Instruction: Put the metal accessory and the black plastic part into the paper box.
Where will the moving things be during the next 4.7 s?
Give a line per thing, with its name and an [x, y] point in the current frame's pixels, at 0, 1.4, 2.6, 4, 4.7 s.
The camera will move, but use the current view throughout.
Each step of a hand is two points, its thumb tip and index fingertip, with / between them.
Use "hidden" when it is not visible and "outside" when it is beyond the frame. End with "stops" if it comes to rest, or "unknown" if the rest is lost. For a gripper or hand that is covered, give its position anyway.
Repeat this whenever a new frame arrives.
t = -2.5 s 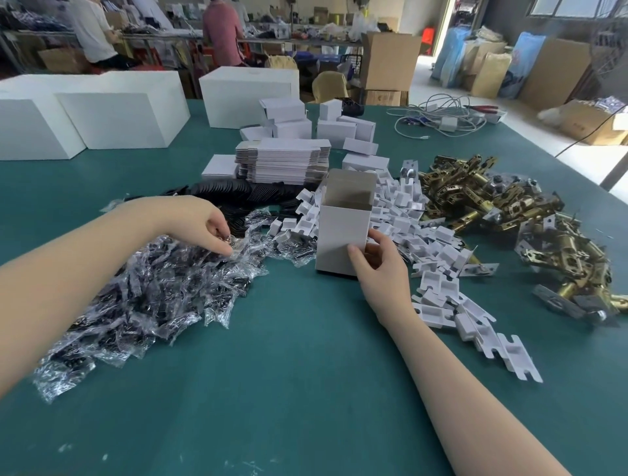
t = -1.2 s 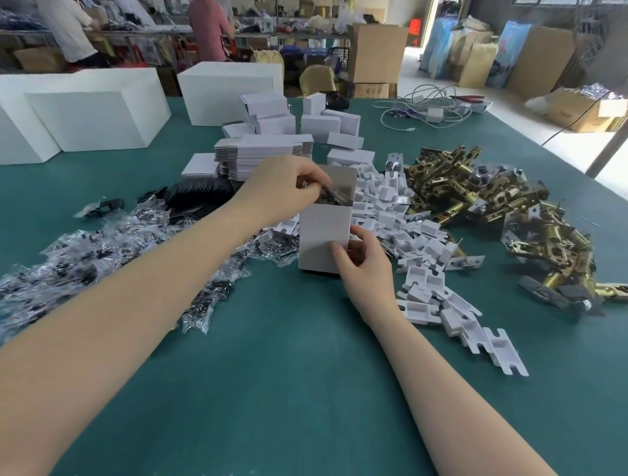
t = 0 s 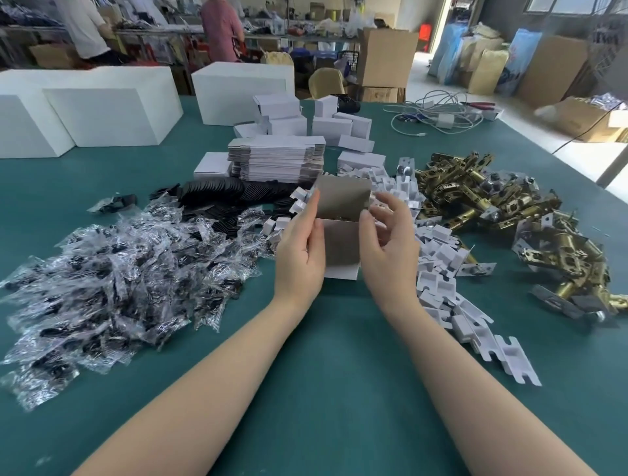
left hand: [318, 223]/[311, 189] [330, 227]/[335, 217] [325, 221]/[330, 209] [331, 227]/[331, 219] [326, 259]/[318, 232]
right hand: [363, 212]/[370, 196] [352, 230]/[356, 219] [360, 225]/[359, 218] [355, 234]/[355, 221] [342, 274]/[347, 227]

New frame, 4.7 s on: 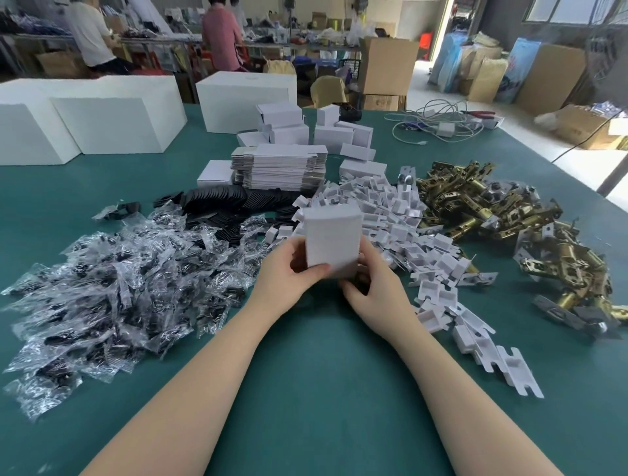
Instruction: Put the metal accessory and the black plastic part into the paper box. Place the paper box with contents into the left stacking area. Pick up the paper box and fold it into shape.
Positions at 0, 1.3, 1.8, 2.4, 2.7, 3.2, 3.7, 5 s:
white paper box: [333, 240] [219, 163] stops
white paper box: [280, 150] [280, 150] [280, 150] [296, 148] [292, 120] [345, 181] [336, 211] [347, 219]
left hand: [327, 267]/[320, 241] [210, 167]/[198, 168] [308, 171]/[305, 138] [269, 155]/[280, 150] [255, 118]/[263, 115] [315, 190]/[322, 182] [340, 250]/[338, 221] [339, 258]/[331, 219]
right hand: [344, 283]/[348, 236] [336, 279]/[334, 251] [338, 278]/[333, 257] [338, 277]/[331, 265] [340, 274]/[331, 265] [364, 253]/[351, 260] [352, 260]/[344, 231] [348, 262]/[363, 230]

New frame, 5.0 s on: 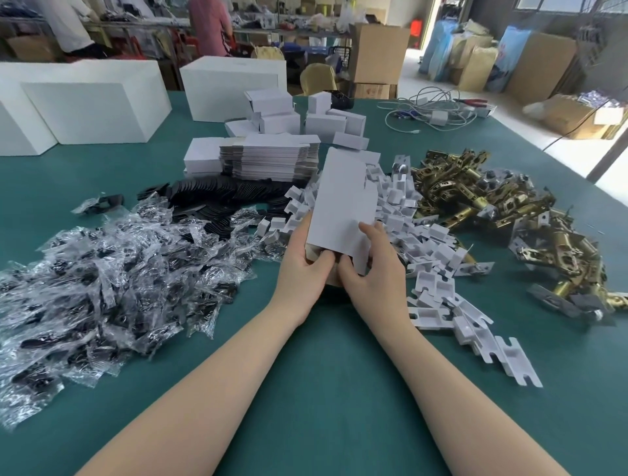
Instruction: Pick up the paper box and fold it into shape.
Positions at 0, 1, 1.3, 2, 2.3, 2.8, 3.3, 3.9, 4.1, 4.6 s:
white paper box: [342, 209] [343, 217] [339, 217] [331, 209] [338, 225] [338, 235] [339, 228] [341, 213] [341, 224] [336, 227]
left hand: [334, 250]/[325, 210] [330, 254]/[331, 211] [326, 262]/[308, 201] [315, 223]/[299, 205] [334, 237]/[334, 225] [326, 235]/[331, 236] [325, 232]/[312, 209] [332, 246]/[329, 207] [320, 237]/[327, 212] [325, 252]/[323, 225]
right hand: [343, 255]/[359, 221] [366, 254]/[373, 222] [370, 249]/[369, 220] [345, 245]/[338, 224] [357, 224]/[345, 236] [358, 228]/[355, 250] [360, 227]/[353, 221] [362, 235]/[370, 207] [369, 225]/[360, 212] [348, 250]/[351, 229]

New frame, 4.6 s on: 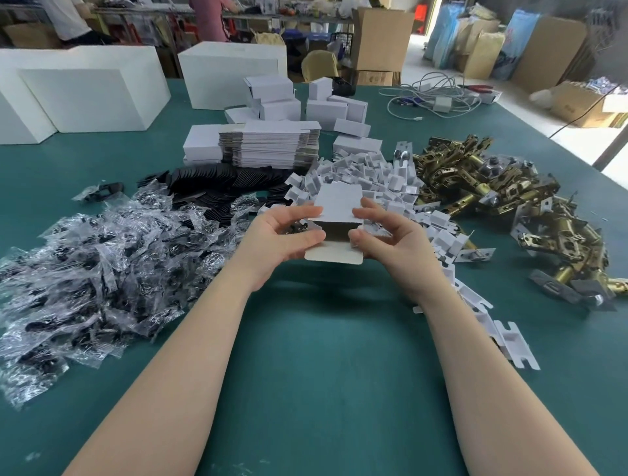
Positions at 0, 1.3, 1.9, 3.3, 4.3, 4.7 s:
white paper box: [337, 211] [342, 208] [342, 208] [340, 193] stops
left hand: [326, 236]/[324, 210] [335, 226]/[333, 215] [333, 215]/[336, 215] [329, 232]/[330, 200] [337, 229]/[330, 202] [331, 237]/[327, 204]
right hand: [349, 235]/[352, 214] [357, 217]/[366, 196] [362, 214]/[362, 225] [357, 223]/[367, 197] [361, 222]/[362, 201] [354, 228]/[355, 206]

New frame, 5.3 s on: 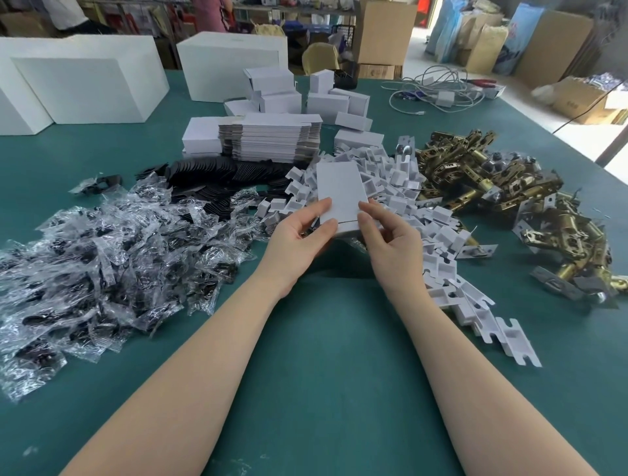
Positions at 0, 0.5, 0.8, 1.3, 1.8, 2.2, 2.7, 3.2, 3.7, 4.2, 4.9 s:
white paper box: [341, 195] [338, 198] [337, 194] [341, 194] [341, 201] [342, 194] [343, 202] [330, 169] [346, 229] [343, 166] [320, 190]
left hand: [338, 221]/[334, 198] [335, 221]/[328, 201] [330, 229]/[327, 203] [341, 227]/[333, 201] [333, 218]/[331, 205] [329, 211]/[333, 200] [328, 215]/[327, 204] [331, 230]/[323, 197] [336, 238]/[333, 214] [333, 220]/[322, 199] [336, 216]/[330, 210]
right hand: [362, 214]/[358, 202] [357, 214]/[351, 203] [352, 221]/[350, 206] [360, 213]/[360, 205] [347, 223]/[353, 211] [353, 215]/[357, 203] [353, 218]/[359, 203] [341, 229]/[363, 189] [351, 241]/[357, 211] [341, 224]/[350, 206] [326, 248]/[341, 216]

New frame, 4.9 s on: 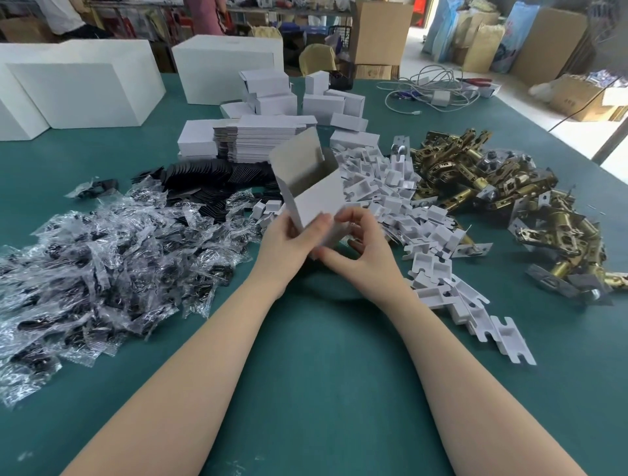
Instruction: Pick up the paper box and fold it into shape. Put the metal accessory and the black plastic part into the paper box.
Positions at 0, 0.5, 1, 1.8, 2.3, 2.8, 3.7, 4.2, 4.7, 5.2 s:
white paper box: [313, 191] [347, 216] stops
brass door latch: [466, 241] [466, 241] [467, 239] [472, 245] [476, 252] [498, 226] [351, 173] hidden hidden hidden
white plastic insert: hidden hidden hidden hidden hidden hidden hidden [436, 231] [437, 229] [386, 147]
left hand: [330, 217]/[324, 211] [340, 238]/[332, 210] [338, 243]/[333, 218] [338, 243]/[333, 217] [338, 241]/[332, 215] [339, 241]/[332, 215] [339, 245]/[329, 221] stops
right hand: [320, 249]/[335, 217] [476, 192]/[467, 186] [451, 218]/[456, 220] [455, 227]/[455, 224] [453, 229]/[462, 228] [507, 212]/[510, 211] [354, 157]/[355, 146] [387, 134]/[395, 160] [425, 232]/[432, 219] [385, 157]/[394, 107]

